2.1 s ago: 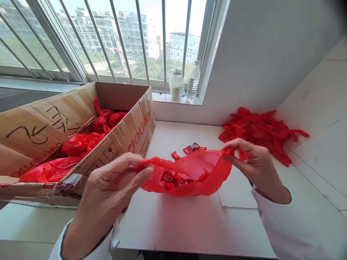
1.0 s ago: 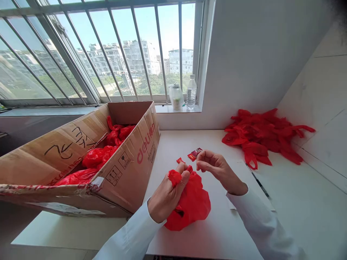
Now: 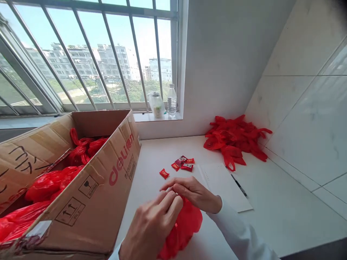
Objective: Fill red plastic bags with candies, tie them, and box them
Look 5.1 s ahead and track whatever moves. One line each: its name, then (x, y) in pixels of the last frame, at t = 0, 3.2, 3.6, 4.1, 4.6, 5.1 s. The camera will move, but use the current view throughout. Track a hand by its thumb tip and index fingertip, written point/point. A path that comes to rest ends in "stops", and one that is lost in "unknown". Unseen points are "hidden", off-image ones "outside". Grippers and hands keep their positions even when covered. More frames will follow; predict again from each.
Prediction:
red plastic bag: (182, 225) (61, 180) stops
red plastic bag: hidden (211, 162) (180, 204) (174, 202) (174, 200) (184, 209)
left hand: (170, 204)/(175, 216) (159, 208)/(162, 207) (180, 194)/(177, 186) (169, 190)/(172, 193) (159, 189)/(161, 180) (184, 191)/(186, 198)
right hand: (176, 188)/(161, 188) (215, 150)/(211, 150) (191, 190)/(188, 186) (187, 185)/(188, 191) (194, 189)/(195, 188) (188, 195)/(186, 196)

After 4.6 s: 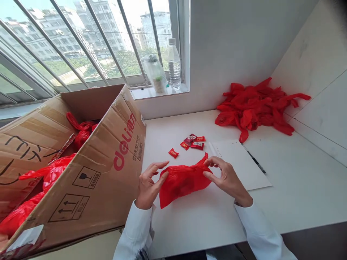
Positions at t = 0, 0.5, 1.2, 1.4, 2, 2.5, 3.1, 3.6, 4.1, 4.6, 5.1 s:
red plastic bag: (183, 181) (195, 189) (186, 180) (187, 180) (180, 166) (180, 181) (193, 178) (190, 182) (195, 175) (191, 179) (196, 181)
left hand: (166, 171)/(168, 163) (193, 172)/(196, 178) (178, 165)/(163, 142) (172, 153)/(173, 150) (133, 134)/(137, 126) (153, 182)/(155, 169) (180, 187)/(181, 176) (162, 198)/(160, 191) (188, 176)/(191, 172) (175, 170)/(177, 169) (181, 186)/(185, 172)
right hand: (205, 170)/(206, 168) (198, 176)/(195, 176) (210, 163)/(212, 154) (205, 159)/(206, 162) (233, 143)/(228, 132) (220, 191)/(210, 200) (205, 177)/(199, 171) (213, 181)/(206, 176) (208, 176)/(201, 164) (203, 163)/(198, 166) (204, 172)/(199, 162)

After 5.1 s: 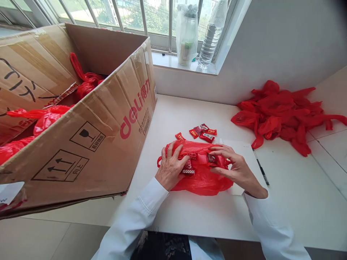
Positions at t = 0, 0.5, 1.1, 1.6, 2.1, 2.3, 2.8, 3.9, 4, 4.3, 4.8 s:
red plastic bag: (200, 172) (203, 171) (196, 167) (197, 168) (197, 168) (197, 169) (199, 169) (195, 165) (195, 165) (198, 168) (195, 169)
red polka-dot candy packet: hidden hidden hidden (179, 167) (179, 167) (179, 167) (186, 161) (188, 167) stops
dark red COCO candy packet: (188, 170) (188, 170) (204, 165) (210, 163) (209, 168) (209, 168) hidden hidden hidden (204, 165) (203, 168)
left hand: (180, 171)/(189, 159) (183, 167)/(184, 156) (169, 157)/(172, 157) (173, 155)/(176, 160) (172, 158)/(176, 161) (173, 158)/(177, 161) (173, 156)/(177, 157) (159, 160)/(168, 147) (160, 160)/(169, 145) (166, 165)/(176, 145) (171, 170)/(180, 150)
right hand: (213, 166)/(210, 154) (224, 142)/(222, 136) (213, 164)/(199, 165) (215, 162)/(204, 160) (226, 167)/(206, 161) (221, 161)/(205, 157) (195, 166)/(193, 166) (201, 162)/(195, 166) (200, 164)/(194, 168) (209, 168)/(201, 165) (209, 170)/(210, 168)

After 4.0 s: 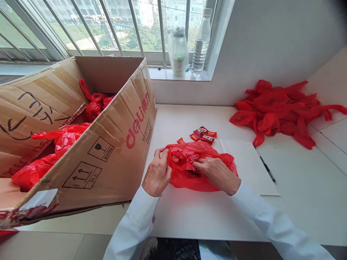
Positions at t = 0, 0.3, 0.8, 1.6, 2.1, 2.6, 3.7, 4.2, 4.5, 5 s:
red plastic bag: (198, 168) (201, 170) (199, 172) (199, 174) (197, 174) (200, 174) (198, 173) stops
small red candy: (181, 141) (181, 141) (181, 141) (181, 141) (181, 141) (179, 141) (188, 158) stops
red polka-dot candy packet: (192, 171) (192, 172) (192, 172) (192, 172) (192, 172) (192, 172) (221, 164) (201, 174) (192, 175) (180, 166)
left hand: (165, 166)/(172, 151) (170, 169)/(178, 150) (176, 175)/(182, 154) (173, 178)/(180, 157) (170, 182)/(180, 159) (169, 178)/(179, 157) (174, 178)/(179, 154) (169, 178)/(175, 155) (169, 177)/(173, 153) (164, 175)/(170, 150)
right hand: (203, 166)/(198, 171) (212, 169)/(204, 167) (213, 172)/(214, 170) (213, 168)/(208, 167) (208, 164)/(201, 165) (176, 143)/(177, 139) (220, 168)/(216, 159) (207, 177)/(203, 171) (198, 180)/(192, 171) (192, 173)/(181, 166)

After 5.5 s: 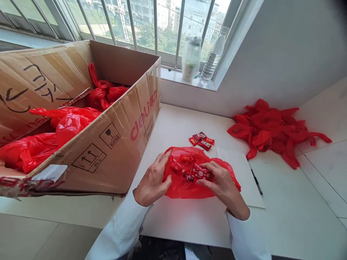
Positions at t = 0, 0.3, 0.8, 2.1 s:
red polka-dot candy packet: (201, 172) (207, 168) (223, 149) (211, 151)
right hand: (198, 179)/(199, 168) (209, 170)/(206, 162) (216, 153)/(218, 148) unknown

